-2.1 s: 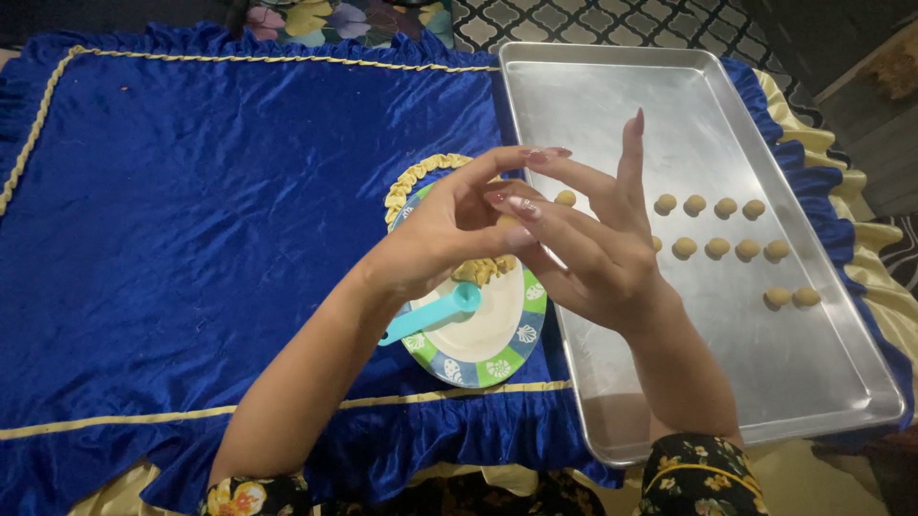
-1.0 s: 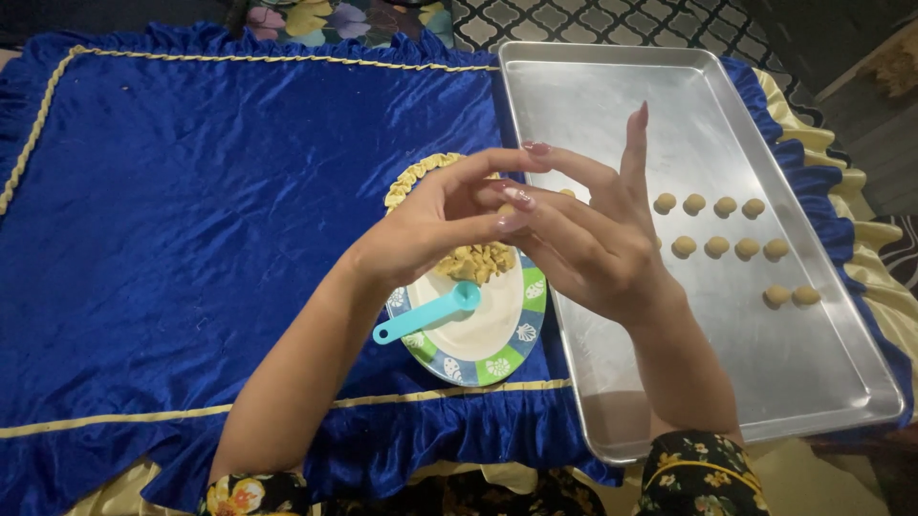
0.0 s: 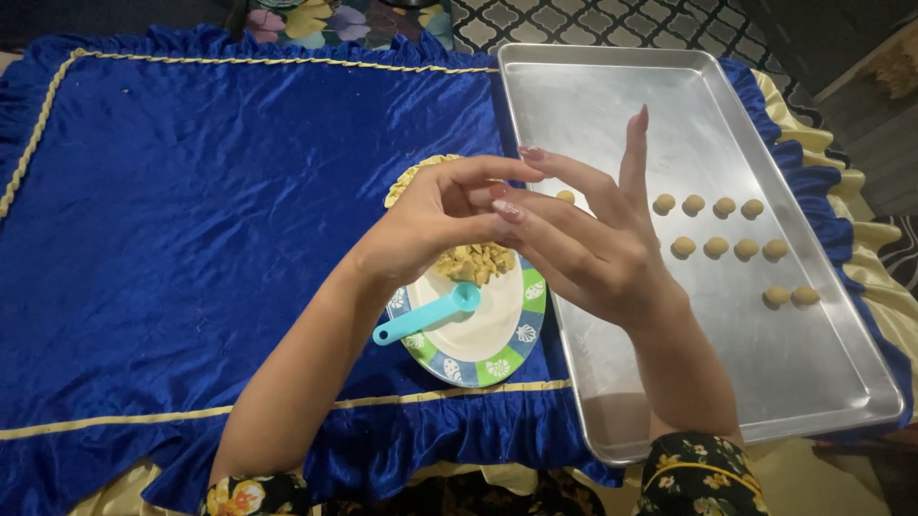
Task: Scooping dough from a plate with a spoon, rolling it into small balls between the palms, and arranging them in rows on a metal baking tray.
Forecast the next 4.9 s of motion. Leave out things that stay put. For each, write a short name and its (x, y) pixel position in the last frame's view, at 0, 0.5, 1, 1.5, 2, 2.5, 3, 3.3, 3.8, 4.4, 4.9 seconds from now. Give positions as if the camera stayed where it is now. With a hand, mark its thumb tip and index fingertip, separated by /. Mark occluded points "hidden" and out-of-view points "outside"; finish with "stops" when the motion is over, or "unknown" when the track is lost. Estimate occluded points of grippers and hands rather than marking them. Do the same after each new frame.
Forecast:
round dough ball: hidden hidden (520, 215) (541, 237) (862, 244) (767, 297) (746, 295) stops
left hand: (521, 222)/(543, 180) (514, 215)/(540, 174) (519, 225)/(544, 168) (533, 265)/(558, 169) (572, 247)/(588, 213) (579, 257)/(590, 236) (571, 254)/(581, 237) (574, 254)/(583, 240) (575, 257)/(584, 242) (572, 258)/(582, 242) (579, 264)/(589, 245)
right hand: (495, 217)/(508, 213) (498, 217)/(507, 214) (495, 266)/(521, 179) (537, 251)/(524, 220) (852, 264)/(875, 226) (768, 298)/(779, 289) (768, 293)/(778, 278) (831, 310)/(805, 278) (863, 316)/(845, 274) (855, 320)/(831, 283) (826, 315)/(794, 291)

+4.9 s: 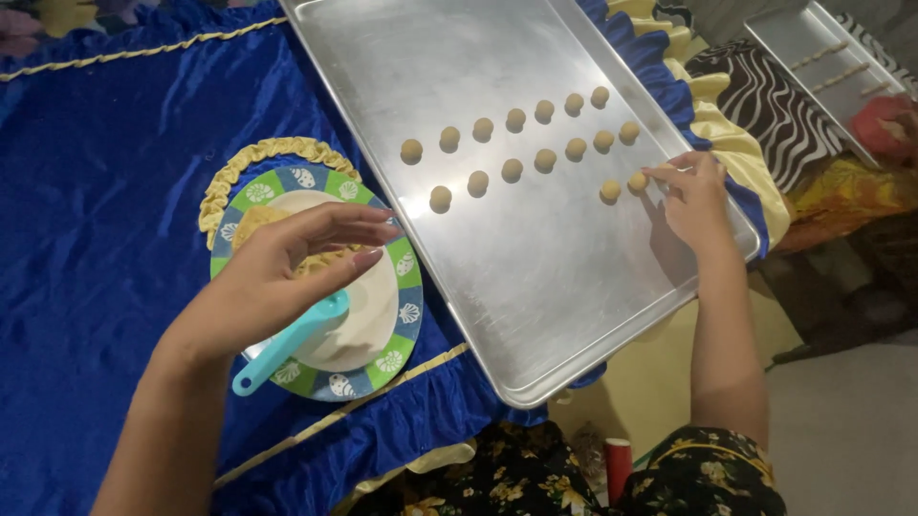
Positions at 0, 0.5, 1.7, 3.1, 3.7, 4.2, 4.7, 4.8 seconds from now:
turquoise measuring spoon: (293, 340) (300, 324) (332, 321) (291, 297) (301, 302) stops
small dough portion: hidden hidden hidden hidden hidden (319, 206) (329, 192) (330, 191)
left hand: (373, 258)/(391, 224) (301, 326)/(322, 282) (300, 346)/(278, 346) (254, 316)/(245, 325) (265, 318)/(256, 331) (268, 320)/(259, 331) (262, 318)/(254, 328) (260, 319)/(253, 329)
right hand: (675, 188)/(644, 174) (670, 188)/(642, 173) (345, 221)/(316, 203) (335, 224)/(307, 216) (345, 233)/(317, 222) (315, 217)/(300, 204) (323, 207)/(320, 210) (326, 204)/(320, 208)

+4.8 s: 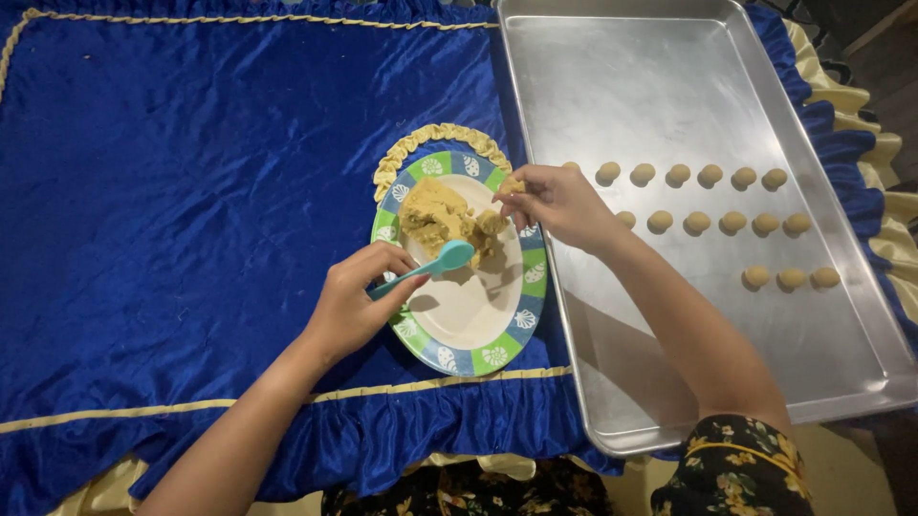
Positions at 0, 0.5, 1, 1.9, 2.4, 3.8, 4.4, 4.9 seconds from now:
small dough portion: (514, 186) (524, 208) (529, 193) (487, 197) hidden (496, 225) (499, 237) (501, 239)
rough dough chunk: (489, 222) (489, 222) (496, 195) (463, 184) stops
right hand: (506, 197)/(498, 199) (500, 226)/(491, 197) (499, 204)/(502, 188) (492, 204)/(480, 188) (485, 208)/(474, 202) (506, 227)/(504, 225) (506, 243)/(500, 231) (496, 252)/(496, 243)

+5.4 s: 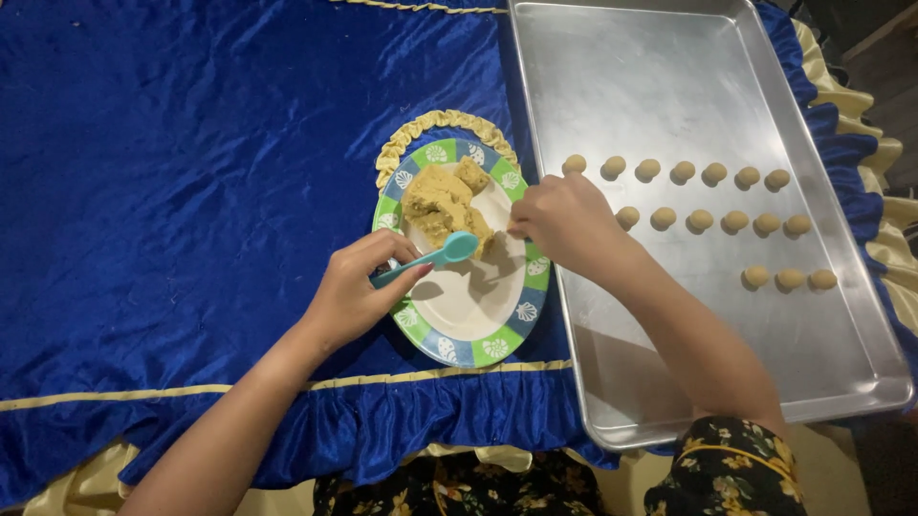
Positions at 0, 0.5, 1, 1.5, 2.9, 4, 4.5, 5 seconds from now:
turquoise measuring spoon: (429, 259) (428, 261) (429, 260) (429, 259) (429, 261) (405, 229) stops
small dough portion: (510, 235) (512, 238) (501, 244) (515, 229) (511, 250) (500, 187) (513, 208) (509, 211)
left hand: (425, 267)/(414, 271) (427, 267)/(416, 271) (426, 265)/(417, 271) (425, 266)/(417, 271) (425, 268)/(418, 272) (405, 236)/(397, 248) stops
right hand: (515, 228)/(517, 221) (526, 245)/(517, 229) (504, 249)/(515, 236) (516, 240)/(531, 226) (518, 255)/(516, 237) (517, 186)/(487, 174) (505, 195)/(488, 199) (499, 239)/(489, 199)

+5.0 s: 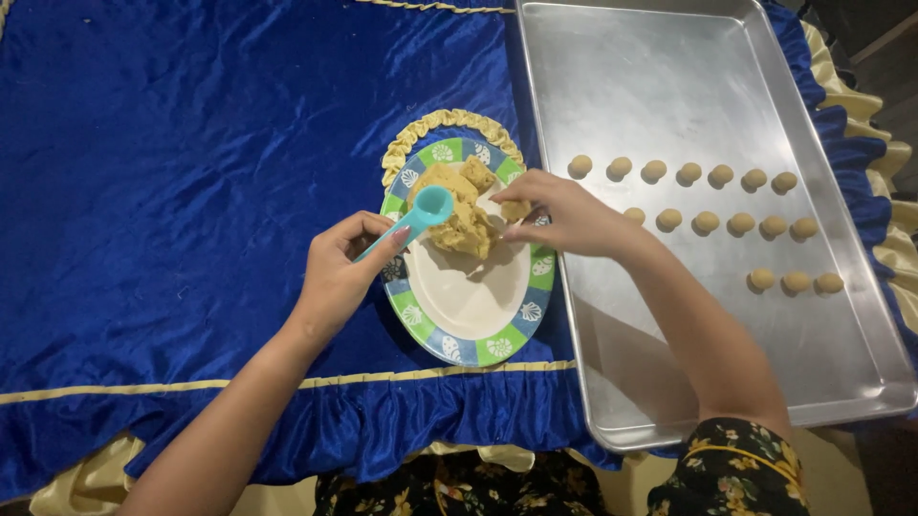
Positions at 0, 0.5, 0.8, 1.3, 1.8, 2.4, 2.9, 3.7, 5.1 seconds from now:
turquoise measuring spoon: (409, 225) (410, 225) (411, 226) (412, 228) (410, 227) (410, 228) (413, 231) (410, 227) (440, 271)
small dough portion: (514, 209) hidden hidden hidden hidden (520, 198) (519, 197) (519, 201) (479, 251)
left hand: (406, 232)/(399, 245) (409, 233)/(400, 246) (410, 232)/(401, 246) (409, 234)/(401, 247) (407, 233)/(399, 247) (410, 234)/(400, 247) (411, 237)/(401, 251) (411, 235)/(408, 246) (438, 280)/(444, 286)
right hand: (503, 238)/(493, 197) (476, 261)/(480, 215) (483, 246)/(482, 217) (475, 256)/(482, 224) (484, 239)/(487, 226) (512, 194)/(488, 189) (508, 222)/(485, 179) (498, 220)/(491, 189) (466, 273)/(449, 239)

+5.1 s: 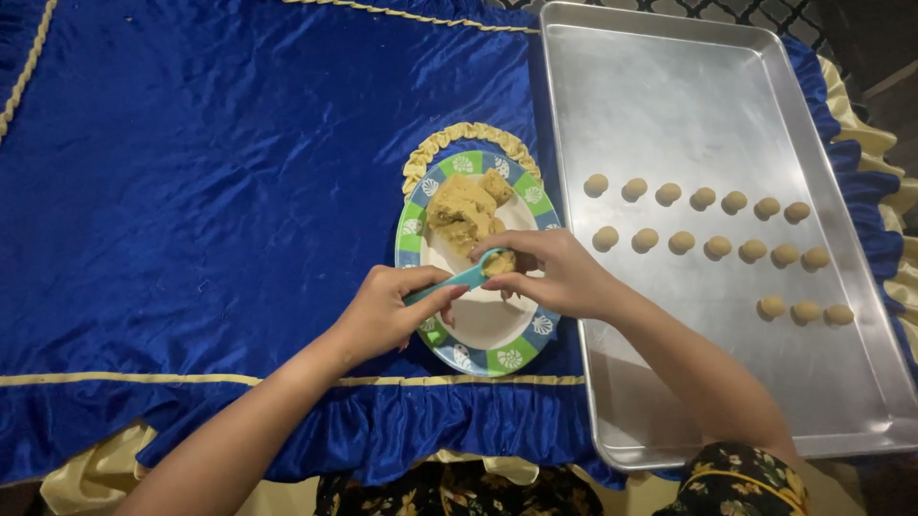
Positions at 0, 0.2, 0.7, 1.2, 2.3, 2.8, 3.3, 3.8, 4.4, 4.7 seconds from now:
turquoise measuring spoon: (459, 281) (463, 287) (462, 282) (458, 280) (442, 250) (456, 280) (459, 278) (454, 270) (477, 306) (471, 306)
small dough portion: (499, 264) (504, 266) (503, 257) (498, 260) (467, 226) (496, 257) (498, 258) (484, 250) (550, 194) hidden
left hand: (457, 290)/(462, 295) (459, 295)/(467, 300) (459, 291)/(467, 292) (459, 285)/(467, 289) (436, 259)/(444, 267) (460, 289)/(464, 294) (459, 289)/(465, 295) (450, 277)/(458, 281) (470, 314)/(452, 310) (467, 316)/(448, 302)
right hand: (486, 284)/(470, 250) (484, 277)/(472, 256) (487, 260)/(470, 256) (483, 277)/(469, 246) (510, 216)/(481, 188) (476, 274)/(470, 245) (481, 276)/(470, 237) (481, 266)/(469, 240) (548, 197)/(530, 170) (539, 212)/(530, 206)

